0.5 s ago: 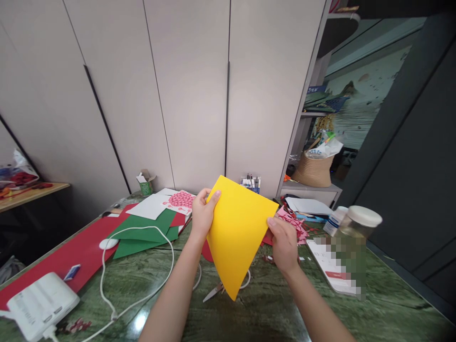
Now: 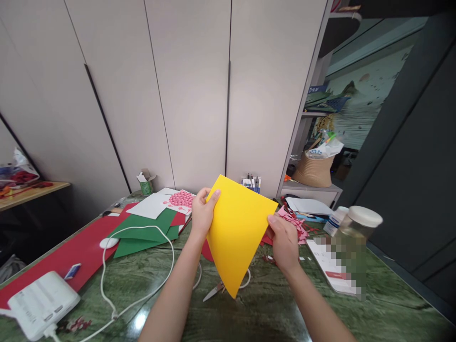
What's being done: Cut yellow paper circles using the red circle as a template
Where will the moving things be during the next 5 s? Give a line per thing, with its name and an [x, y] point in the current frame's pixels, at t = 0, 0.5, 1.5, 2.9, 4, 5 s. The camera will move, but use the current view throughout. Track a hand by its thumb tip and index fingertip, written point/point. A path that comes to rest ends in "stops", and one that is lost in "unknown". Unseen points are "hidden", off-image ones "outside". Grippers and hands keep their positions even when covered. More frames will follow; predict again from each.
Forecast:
yellow paper sheet: [236, 229] [236, 228] [236, 227] [232, 245] [260, 277] [260, 260]
left hand: [219, 192]/[218, 197] [219, 192]/[217, 197] [218, 192]/[217, 197] [245, 204]/[252, 210] [261, 231]/[258, 229] [257, 223]/[259, 228]
right hand: [268, 216]/[271, 237] [267, 215]/[272, 237] [265, 217]/[266, 239] [252, 229]/[258, 235] [275, 234]/[264, 227] [266, 225]/[261, 227]

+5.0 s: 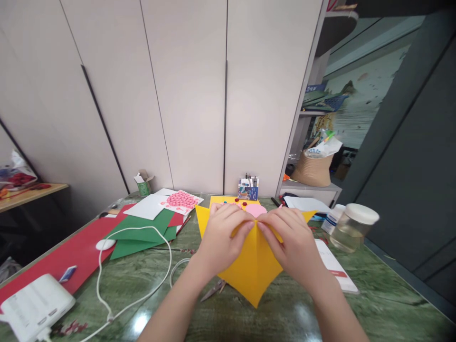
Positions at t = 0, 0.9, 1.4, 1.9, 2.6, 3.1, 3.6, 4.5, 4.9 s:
yellow paper sheet: [256, 260] [256, 277] [260, 275] [260, 277] [261, 282] [261, 272] [254, 247] [260, 232] [261, 238]
left hand: [252, 223]/[254, 227] [253, 216]/[255, 220] [251, 219]/[252, 221] [253, 223]/[246, 233] [252, 222]/[246, 232] [237, 209]/[236, 216] [218, 194]/[215, 199] [211, 190]/[213, 188] [208, 189]/[209, 189]
right hand: [262, 224]/[257, 227] [260, 219]/[257, 222] [261, 211]/[260, 219] [263, 211]/[267, 223] [269, 210]/[270, 223] [300, 196]/[300, 211] [287, 198]/[284, 196] [324, 192]/[321, 208] [330, 194]/[332, 214]

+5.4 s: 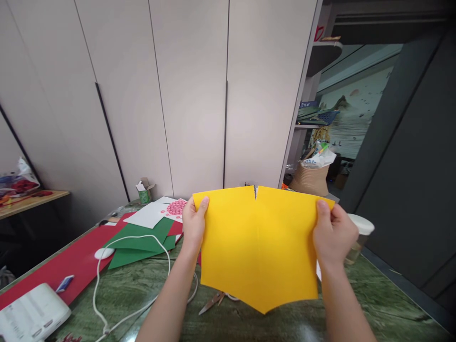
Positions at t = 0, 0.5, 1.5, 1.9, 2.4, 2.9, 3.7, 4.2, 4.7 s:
yellow paper sheet: [259, 247] [264, 238] [282, 209] [289, 207] [294, 204] [283, 211] [267, 221] [260, 250] [240, 206]
yellow paper half sheet: hidden hidden hidden hidden hidden [191, 187] [213, 220] stops
left hand: [208, 198]/[209, 198] [196, 194]/[198, 192] [225, 210]/[224, 199] [220, 205]/[217, 192] [216, 203]/[209, 189] [185, 193]/[177, 183] [244, 222]/[246, 207] [232, 221]/[240, 213] [231, 205]/[234, 196]
right hand: [322, 203]/[321, 221] [303, 210]/[301, 196] [294, 207]/[290, 201] [311, 201]/[307, 201] [323, 202]/[319, 206] unknown

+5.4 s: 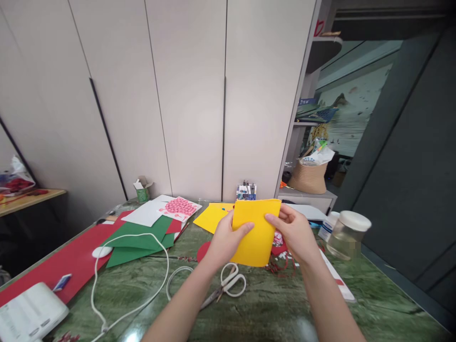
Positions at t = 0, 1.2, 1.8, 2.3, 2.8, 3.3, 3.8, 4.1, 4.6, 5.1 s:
yellow paper sheet: [255, 231] [255, 235] [253, 234] [253, 234] [255, 236] [255, 238] [250, 234] [249, 231] [248, 229] [245, 228]
left hand: [253, 223]/[251, 214] [254, 223]/[253, 214] [251, 221]/[251, 213] [251, 221]/[251, 214] [253, 224]/[253, 214] [252, 226]/[254, 217] [248, 221]/[249, 214] [247, 219]/[248, 214] [247, 218]/[246, 214] [243, 216]/[244, 211]
right hand: [267, 215]/[264, 205] [265, 215]/[263, 207] [268, 214]/[265, 210] [271, 214]/[273, 217] [275, 212]/[277, 216] [279, 209]/[280, 215] [270, 214]/[272, 220] [268, 214]/[271, 222] [265, 218]/[267, 225] [260, 219]/[261, 224]

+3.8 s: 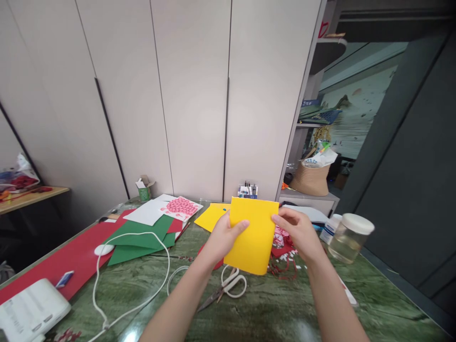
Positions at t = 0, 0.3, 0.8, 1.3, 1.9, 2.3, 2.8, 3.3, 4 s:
yellow paper sheet: [252, 235] [251, 232] [250, 230] [247, 228] [244, 225] [242, 223] [240, 221] [237, 216] [233, 213]
left hand: [250, 222]/[251, 215] [249, 220]/[250, 215] [249, 219]/[248, 215] [246, 216]/[246, 212] [242, 213]/[242, 208] [239, 211]/[240, 207] [238, 210]/[239, 206] [234, 207]/[235, 204] [230, 204]/[232, 200]
right hand: [272, 216]/[274, 221] [270, 215]/[273, 223] [267, 220]/[269, 227] [262, 220]/[263, 225] [258, 221]/[259, 225] [256, 223]/[260, 230] [255, 223]/[256, 231] [254, 221]/[255, 230] [252, 225]/[252, 234]

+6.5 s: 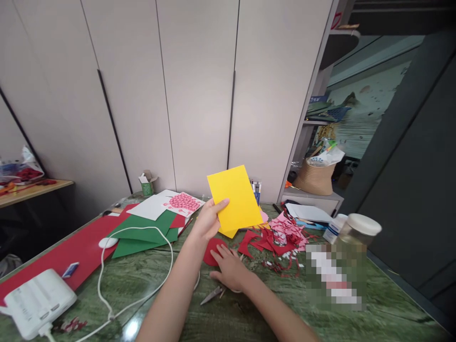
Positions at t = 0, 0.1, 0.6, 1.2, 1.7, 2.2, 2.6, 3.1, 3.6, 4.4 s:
yellow paper sheet: [234, 199] [237, 202] [237, 201] [245, 210] [259, 216] [271, 206] [260, 198] [271, 195] [267, 200] [271, 195]
red paper circle: [214, 252] [214, 254] [225, 248] [250, 298] stops
left hand: [230, 200]/[232, 194] [233, 202]/[236, 196] [232, 202]/[235, 195] [241, 208]/[242, 199] [241, 210]/[244, 200] [282, 239]/[280, 233] [272, 228]/[271, 237] [273, 236]/[275, 248] [273, 242]/[278, 254] [270, 236]/[270, 248]
right hand: [211, 273]/[211, 249] [212, 273]/[211, 251] [231, 238]/[225, 236] [270, 222]/[261, 237] [282, 216]/[286, 240] [294, 214]/[288, 237] [273, 217]/[275, 241] [279, 217]/[283, 243] [277, 220]/[279, 246] [267, 228]/[275, 249]

